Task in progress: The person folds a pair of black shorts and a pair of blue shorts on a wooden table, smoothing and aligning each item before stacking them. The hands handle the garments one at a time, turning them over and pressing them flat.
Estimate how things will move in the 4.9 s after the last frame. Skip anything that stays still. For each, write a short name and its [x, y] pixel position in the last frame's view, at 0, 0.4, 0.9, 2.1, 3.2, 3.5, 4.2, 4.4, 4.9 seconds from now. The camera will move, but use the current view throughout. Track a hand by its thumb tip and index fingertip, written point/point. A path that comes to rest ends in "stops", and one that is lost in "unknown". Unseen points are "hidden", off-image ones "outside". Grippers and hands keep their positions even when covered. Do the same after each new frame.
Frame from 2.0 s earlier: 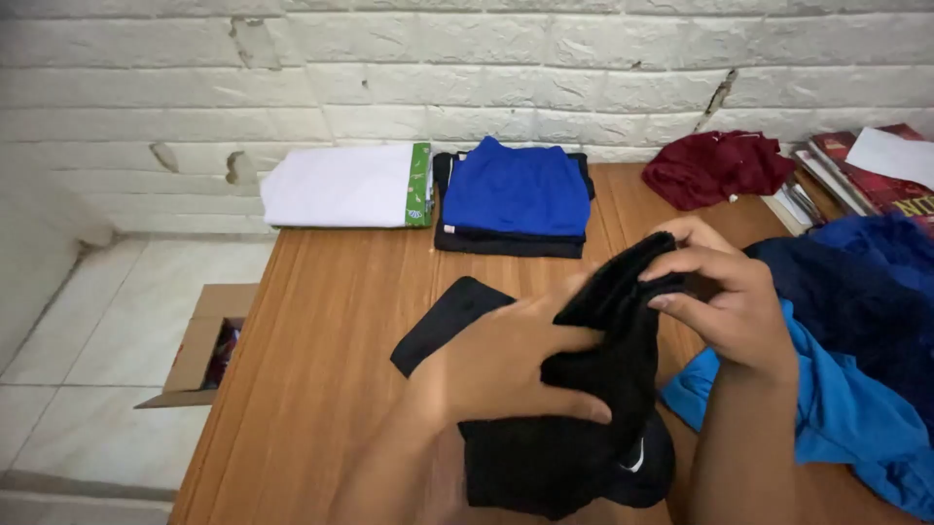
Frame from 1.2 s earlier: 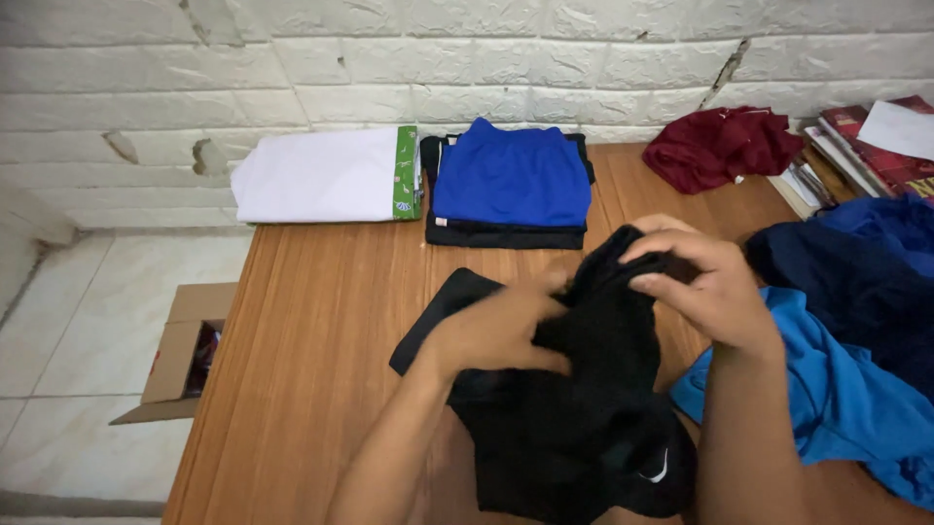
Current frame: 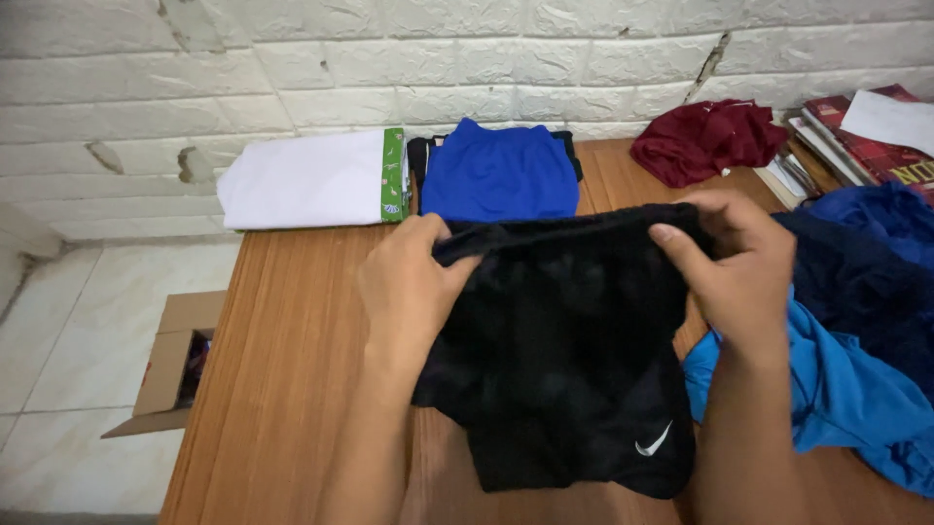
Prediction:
black shorts with white logo: [562, 350] [563, 353] [535, 364] [547, 356] [699, 174] [658, 257] [542, 378] [542, 368] [544, 382]
left hand: [476, 250]/[444, 256] [519, 270]/[525, 275] [498, 232]/[515, 247] [531, 279]/[514, 212] [528, 197]/[566, 175] [537, 274]/[552, 204] [468, 271]/[457, 266] [469, 278]/[460, 268] [492, 301]/[479, 277]
right hand: [656, 226]/[676, 211] [632, 223]/[659, 214] [512, 328]/[497, 287] [581, 294]/[595, 240] [841, 45]/[862, 6] [809, 67]/[775, 26] [534, 255]/[556, 239] [561, 270]/[583, 260] [584, 291]/[593, 284]

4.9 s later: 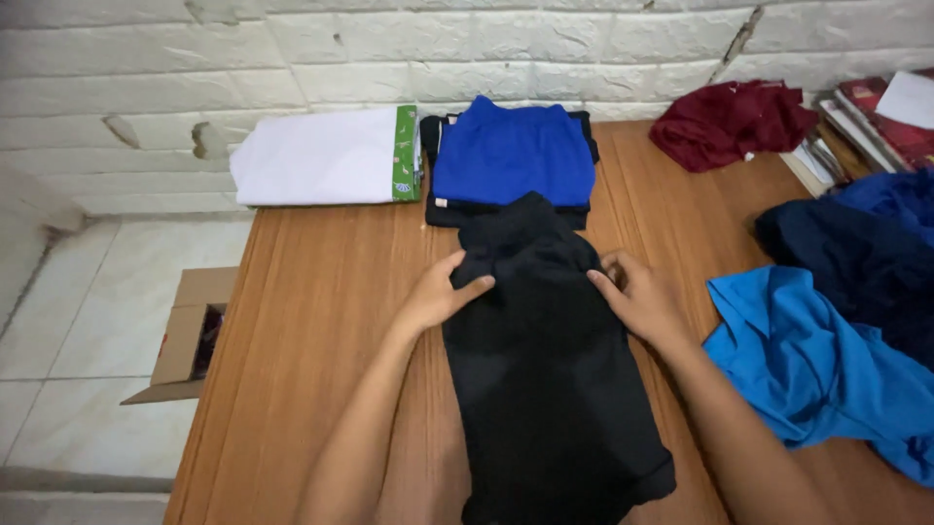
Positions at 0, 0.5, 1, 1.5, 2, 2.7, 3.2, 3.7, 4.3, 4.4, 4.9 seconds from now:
black shorts with white logo: [549, 365] [469, 315] [483, 301] [502, 293] [464, 314] [449, 306] [471, 310] [476, 310] [502, 300] stops
left hand: [498, 283]/[486, 259] [378, 251]/[365, 242] [383, 254]/[356, 251] [370, 245]/[354, 237] [528, 300]/[524, 263] [402, 240]/[419, 239] [382, 237]/[407, 225] [392, 237]/[414, 228] [545, 296]/[536, 233] [575, 323]/[564, 246] [545, 333]/[548, 337]
right hand: [592, 274]/[602, 268] [563, 378]/[554, 338] [625, 260]/[618, 251] [674, 253]/[690, 261] [547, 291]/[543, 242] [515, 409]/[506, 357] [617, 280]/[604, 284] [592, 314]/[607, 305] [634, 274]/[627, 278] [632, 283]/[643, 258] [692, 243]/[651, 269]

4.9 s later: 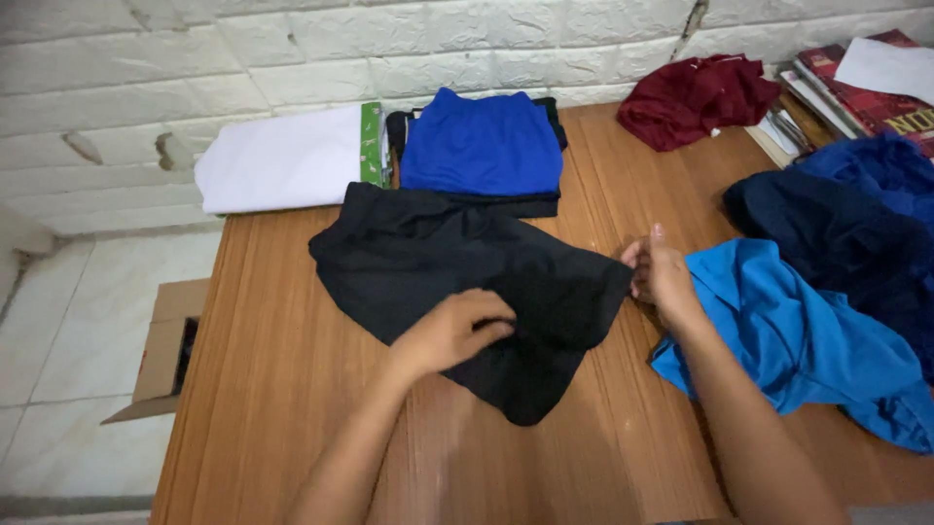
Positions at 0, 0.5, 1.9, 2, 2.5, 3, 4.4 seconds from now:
black shorts with white logo: [474, 292] [469, 324] [502, 322] [497, 324] [494, 325] [496, 326] [483, 320]
left hand: [513, 326]/[517, 330] [395, 258]/[367, 233] [381, 282]/[367, 266] [373, 295]/[361, 266] [401, 282]/[396, 250] [507, 293]/[510, 223] [460, 248]/[452, 256]
right hand: [657, 228]/[620, 257] [578, 304]/[595, 300] [622, 264]/[642, 256] [603, 302]/[616, 287] [578, 250]/[574, 237] [612, 262]/[611, 266] [603, 251]/[607, 212]

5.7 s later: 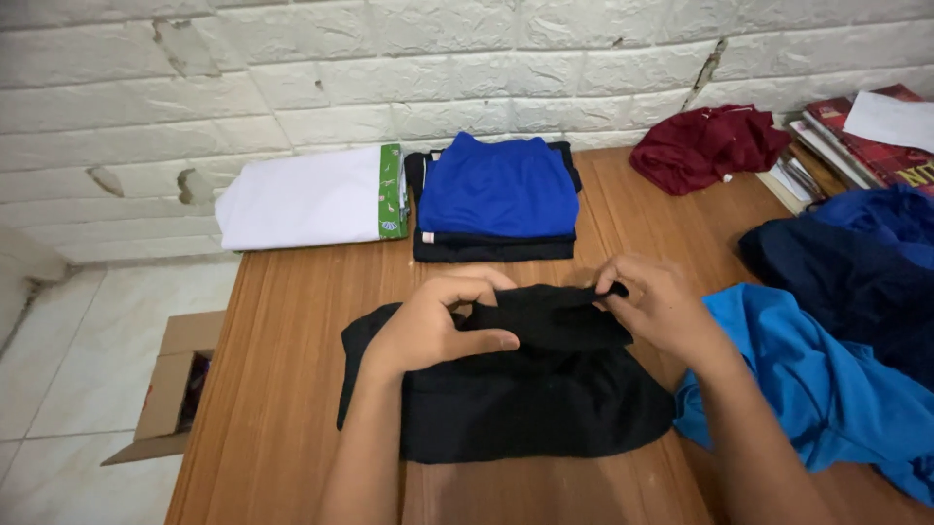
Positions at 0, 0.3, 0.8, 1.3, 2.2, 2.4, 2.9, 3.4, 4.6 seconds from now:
black shorts with white logo: [511, 379] [513, 377] [511, 377] [511, 376] [514, 370] [518, 373] [538, 345] [611, 257] [532, 385]
left hand: [522, 339]/[495, 335] [518, 325]/[493, 320] [514, 319]/[489, 317] [537, 310]/[555, 314] [509, 282]/[519, 282] [517, 291]/[528, 265] [513, 293]/[515, 283] [404, 258]/[412, 237] [490, 393]/[469, 320]
right hand: [604, 296]/[599, 288] [595, 297]/[594, 282] [583, 311]/[571, 304] [595, 278]/[570, 284] [621, 309]/[635, 304] [631, 311]/[618, 304] [711, 248]/[697, 238] [824, 169]/[868, 157] [635, 273]/[649, 247]

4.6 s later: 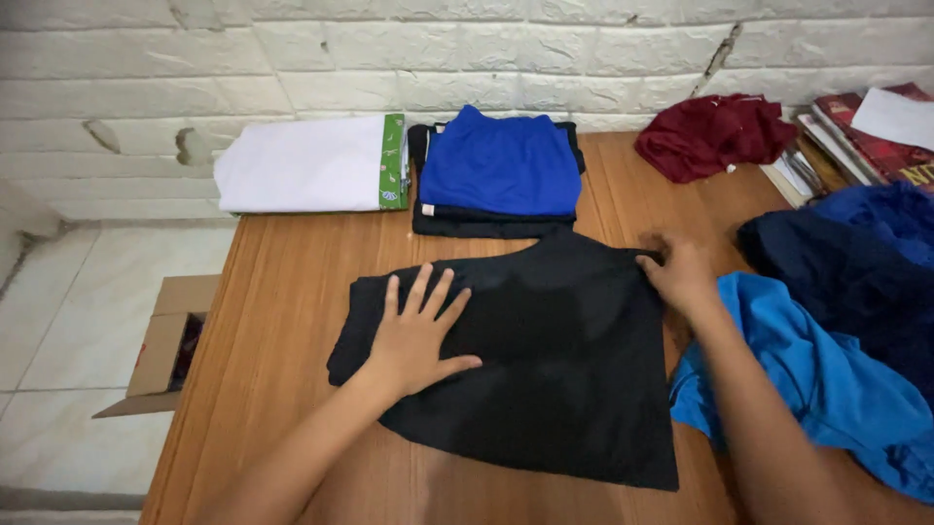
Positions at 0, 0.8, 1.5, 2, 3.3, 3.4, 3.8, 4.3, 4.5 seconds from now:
black shorts with white logo: [525, 362] [523, 361] [518, 382] [494, 363] [516, 360] [510, 357] [487, 346] [501, 364] [494, 356]
left hand: [484, 365]/[467, 294] [526, 267]/[522, 231] [525, 321]/[509, 296] [511, 320]/[522, 275] [580, 477]/[607, 448] [561, 448]/[597, 424] [485, 385]/[480, 366] [459, 418]/[430, 427] [486, 337]/[447, 291]
right hand: [634, 258]/[649, 233] [621, 277]/[626, 261] [601, 290]/[596, 276] [588, 354]/[598, 345] [636, 372]/[631, 386] [625, 350]/[624, 372] [569, 314]/[571, 330] [594, 340]/[585, 296] [555, 366]/[542, 334]

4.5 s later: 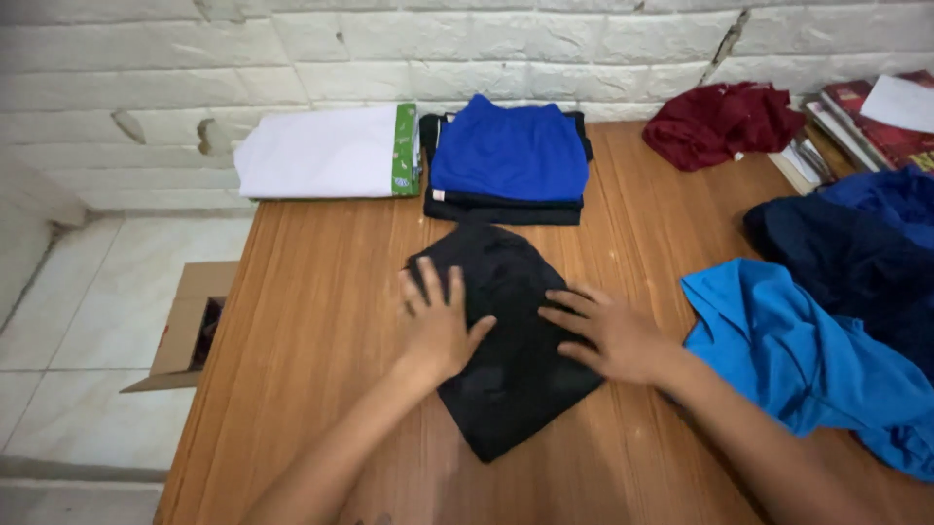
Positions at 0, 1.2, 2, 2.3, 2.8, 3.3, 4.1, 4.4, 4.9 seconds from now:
black shorts with white logo: [499, 338] [535, 299] [526, 256] [526, 254] [585, 216] [531, 266] [521, 295] stops
left hand: [492, 320]/[454, 277] [438, 339]/[477, 316] [479, 237]/[458, 244] [504, 231]/[479, 230] [566, 261]/[585, 228] [490, 247]/[480, 228] [514, 260]/[484, 227] [521, 265]/[499, 240] [494, 272]/[488, 252]
right hand: [558, 347]/[545, 318] [627, 338]/[598, 318] [577, 251]/[588, 227] [552, 248]/[569, 227] [615, 232]/[570, 225] [609, 221]/[567, 241] [537, 291]/[540, 245] [549, 273]/[550, 246] [568, 289]/[574, 230]

